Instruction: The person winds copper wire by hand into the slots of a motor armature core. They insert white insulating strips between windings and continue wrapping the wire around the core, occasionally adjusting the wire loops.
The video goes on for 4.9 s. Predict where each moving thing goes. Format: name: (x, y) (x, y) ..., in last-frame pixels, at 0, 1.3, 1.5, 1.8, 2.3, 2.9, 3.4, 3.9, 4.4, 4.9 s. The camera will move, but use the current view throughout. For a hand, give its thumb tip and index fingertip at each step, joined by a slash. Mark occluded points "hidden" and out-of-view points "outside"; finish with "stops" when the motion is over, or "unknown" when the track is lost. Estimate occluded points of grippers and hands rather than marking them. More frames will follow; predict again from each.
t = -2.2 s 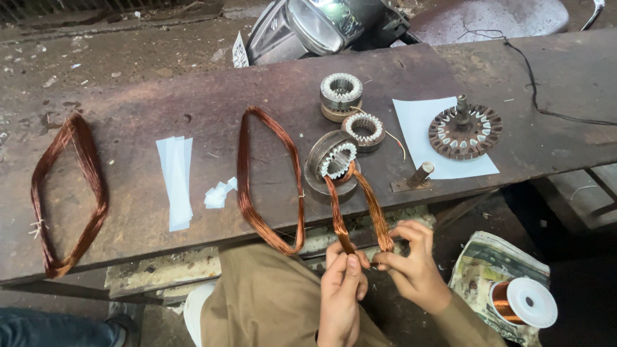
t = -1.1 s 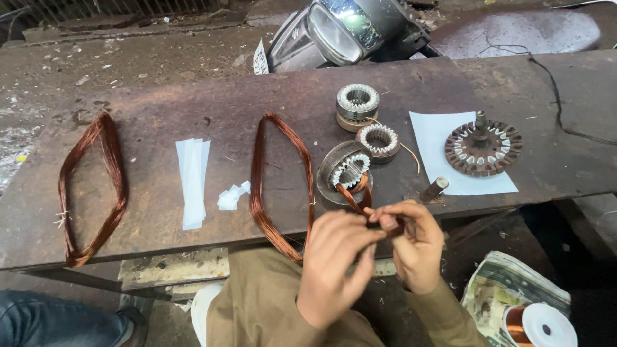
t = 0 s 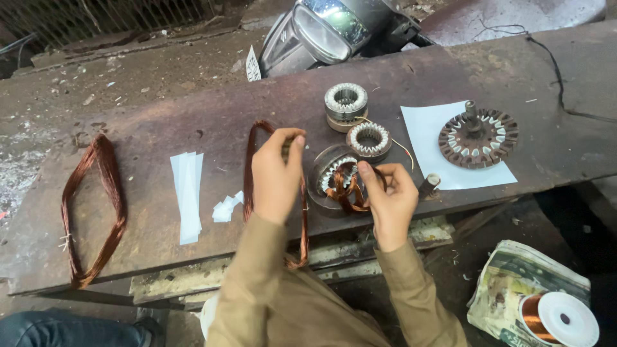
copper wire coil: (355, 191) (352, 194) (349, 193) (344, 191) (343, 194) (346, 190) (355, 189) (346, 188) (348, 189) (349, 180)
left hand: (304, 141)/(304, 136) (333, 168)/(338, 160) (329, 165)/(336, 157) (325, 165)/(338, 151) (326, 164)/(337, 151) (319, 161)/(338, 149) (329, 162)/(341, 152) (319, 165)/(337, 155) (326, 164)/(336, 151) (329, 158)/(330, 145)
right hand: (363, 168)/(371, 173) (365, 191)/(371, 180) (362, 194)/(364, 180) (359, 185)/(358, 171) (358, 189)/(359, 178) (362, 184)/(358, 169) (356, 172)/(364, 167) (362, 184)/(359, 170) (362, 183)/(360, 170) (360, 169)/(355, 154)

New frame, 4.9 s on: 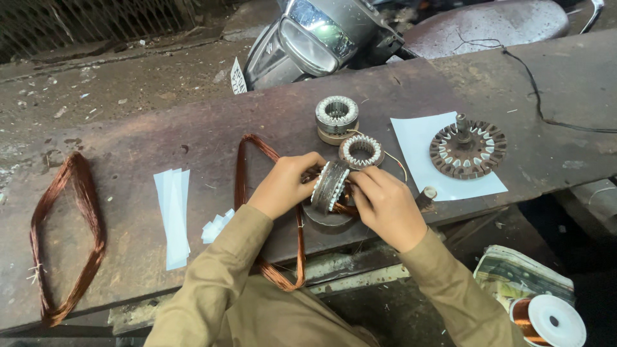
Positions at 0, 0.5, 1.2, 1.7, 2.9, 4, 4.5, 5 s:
steel stator core with white slot liners: (330, 187) (334, 184) (335, 183) (335, 183) (344, 185) (338, 185) (337, 187) (317, 195)
left hand: (324, 180)/(324, 166) (320, 178)/(327, 168) (320, 184)/(327, 171) (321, 182)/(325, 170) (325, 184)/(327, 177) (319, 177)/(313, 173) (319, 179)/(319, 173) (221, 193)/(217, 183)
right hand: (356, 191)/(351, 176) (353, 192)/(356, 184) (358, 202)/(352, 187) (355, 196)/(353, 183) (355, 198)/(359, 190) (357, 194)/(359, 187) (353, 193)/(359, 194) (358, 184)/(352, 184)

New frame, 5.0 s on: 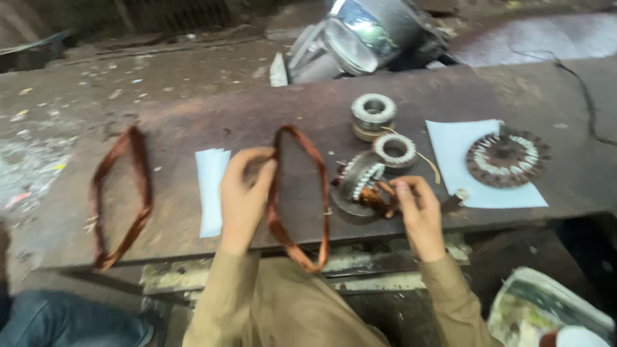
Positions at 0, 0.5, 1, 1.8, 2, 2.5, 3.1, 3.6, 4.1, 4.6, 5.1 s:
steel stator core with white slot liners: (361, 176) (361, 176) (361, 176) (361, 176) (361, 176) (361, 176) (361, 176) (368, 182) stops
small white insulating piece: hidden hidden hidden (326, 297) (323, 297) (341, 302) hidden hidden (393, 194) stops
left hand: (269, 168)/(267, 158) (256, 221)/(255, 203) (253, 243)/(250, 238) (317, 299)/(318, 286) (321, 303)/(319, 287) (330, 303)/(329, 297) (335, 256)/(335, 256) (408, 255)/(407, 253) (370, 177)/(385, 159) (364, 177)/(380, 164) (363, 174)/(380, 164)
right hand: (400, 184)/(394, 184) outside/(285, 341) outside/(288, 337) (327, 308)/(330, 295) (329, 304)/(330, 289) (340, 303)/(342, 294) (396, 253)/(395, 252) (425, 266)/(426, 256) (401, 200)/(405, 196) (397, 198)/(398, 194) (395, 199)/(398, 190)

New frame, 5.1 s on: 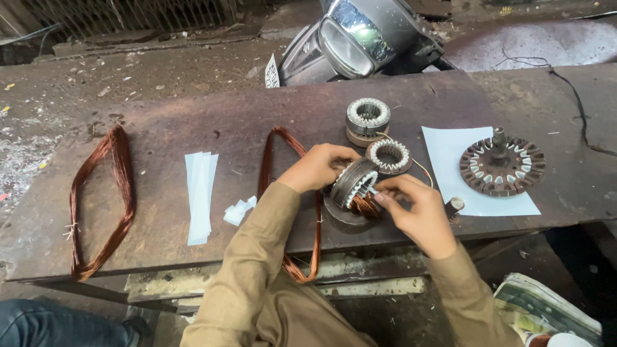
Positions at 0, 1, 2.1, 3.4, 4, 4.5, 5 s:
copper wire coil: (366, 205) (362, 209) (381, 192) (388, 183) (385, 186) (387, 187) (392, 188)
left hand: (345, 174)/(361, 163) (349, 167)/(354, 156) (336, 188)/(353, 178) (345, 178)/(358, 169) (334, 186)/(351, 174) (335, 183)/(352, 172) (343, 184)/(354, 174)
right hand: (378, 197)/(380, 188) (375, 183)/(360, 158) (360, 212)/(366, 199) (372, 182)/(366, 145) (386, 200)/(391, 178) (362, 211)/(365, 201) (371, 205)/(376, 196)

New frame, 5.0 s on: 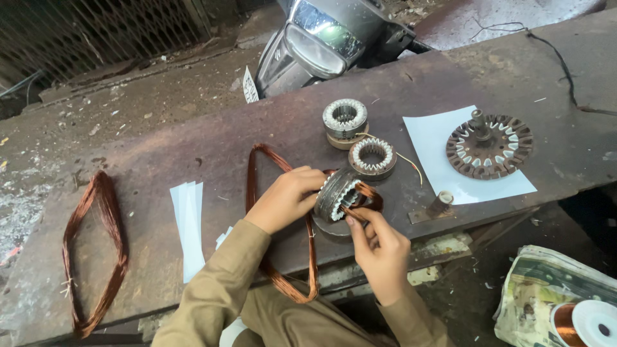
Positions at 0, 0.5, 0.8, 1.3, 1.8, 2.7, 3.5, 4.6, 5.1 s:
copper wire coil: (363, 200) (363, 201) (363, 198) (360, 204) (355, 212) (361, 200) stops
right hand: (351, 216)/(356, 206) (348, 215)/(350, 206) (348, 211)/(351, 205) (341, 222)/(347, 212) (340, 228)/(345, 218) (348, 220)/(353, 211) stops

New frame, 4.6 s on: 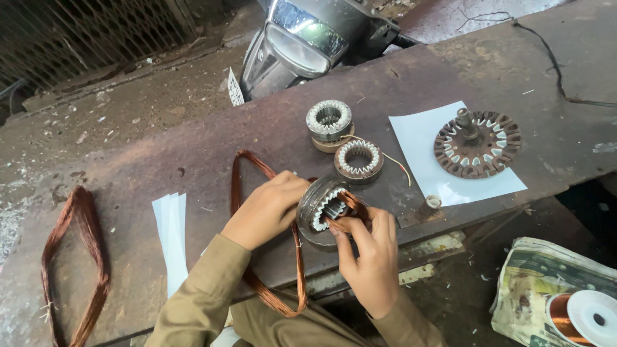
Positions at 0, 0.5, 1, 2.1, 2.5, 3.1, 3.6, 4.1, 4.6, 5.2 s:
left hand: (303, 209)/(314, 195) (298, 211)/(309, 196) (307, 209)/(312, 197) (300, 210)/(315, 197) (303, 209)/(317, 195) (302, 210)/(311, 198) (298, 214)/(313, 198) (245, 238)/(246, 215) (210, 295)/(190, 271) (281, 335)/(278, 315)
right hand: (336, 229)/(339, 221) (337, 229)/(341, 222) (332, 233)/(342, 221) (334, 228)/(340, 219) (333, 229)/(341, 226) (337, 231)/(342, 221) (338, 233)/(347, 230) (340, 256)/(349, 234) outside outside

